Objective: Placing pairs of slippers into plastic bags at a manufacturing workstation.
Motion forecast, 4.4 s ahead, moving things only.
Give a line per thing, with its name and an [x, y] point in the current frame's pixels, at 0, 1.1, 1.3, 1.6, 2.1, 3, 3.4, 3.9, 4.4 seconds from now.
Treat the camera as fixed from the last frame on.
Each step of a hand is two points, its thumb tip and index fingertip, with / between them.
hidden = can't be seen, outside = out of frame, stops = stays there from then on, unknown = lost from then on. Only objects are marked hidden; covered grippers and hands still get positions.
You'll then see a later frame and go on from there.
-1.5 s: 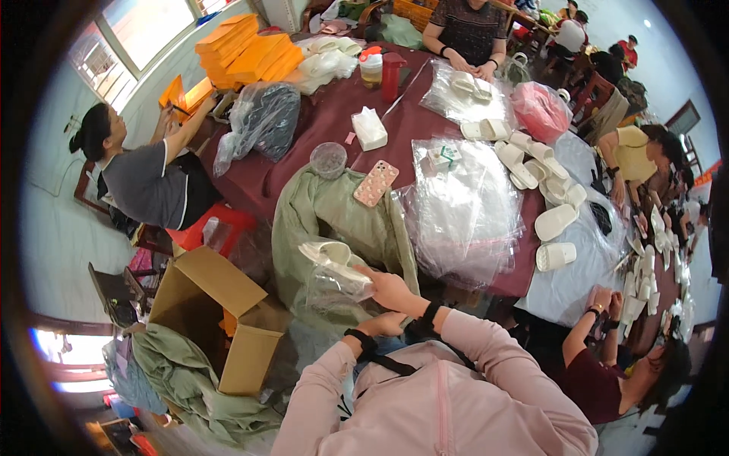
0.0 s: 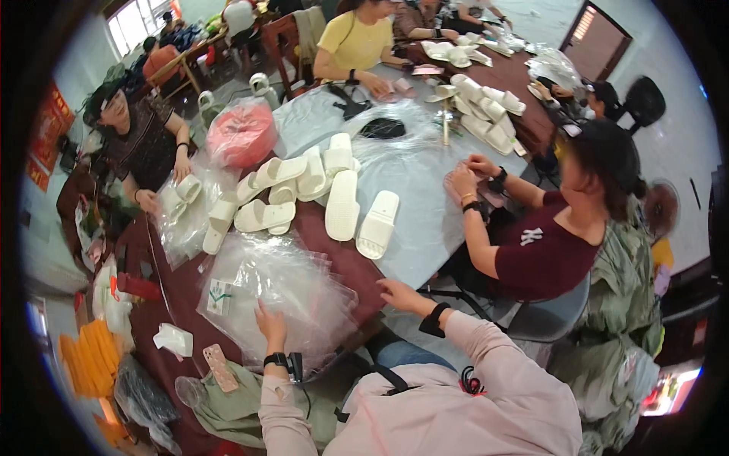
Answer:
stack of clear plastic bags with green label: [277, 299] [268, 295] [265, 300] [262, 301] [259, 302] [249, 303] [254, 307] [277, 303] [283, 305]
left hand: [279, 314]/[261, 304] [318, 318]/[297, 304] [318, 324]/[301, 303] [309, 315]/[289, 297] [250, 302]/[237, 292] [233, 302]/[213, 286] [242, 310]/[220, 302] [256, 307]/[238, 295] [243, 304]/[233, 295]
right hand: [382, 298]/[377, 285] [362, 232]/[362, 206] [356, 221]/[361, 206] [333, 247]/[333, 234] [315, 325]/[297, 309] [283, 311]/[268, 297] [308, 286]/[303, 258] [341, 293]/[340, 285] [343, 290]/[344, 281]

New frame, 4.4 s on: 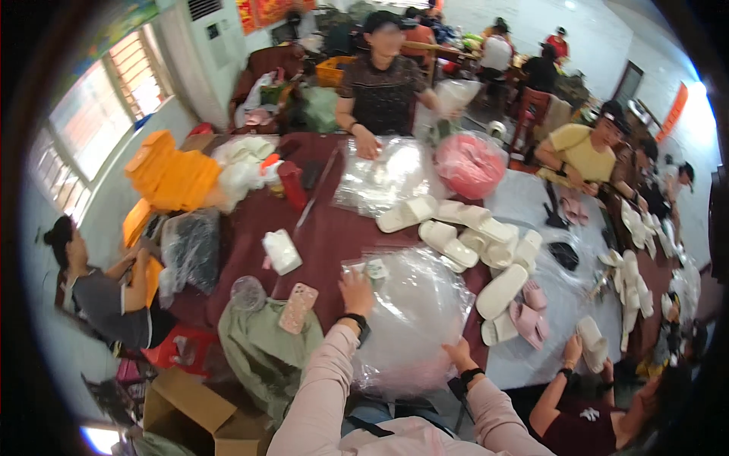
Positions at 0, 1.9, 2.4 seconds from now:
left hand: [371, 285]/[370, 271] [388, 365]/[392, 354] [386, 368]/[393, 355]
right hand: [444, 344]/[449, 338] [469, 337]/[474, 330] [470, 367]/[487, 356]

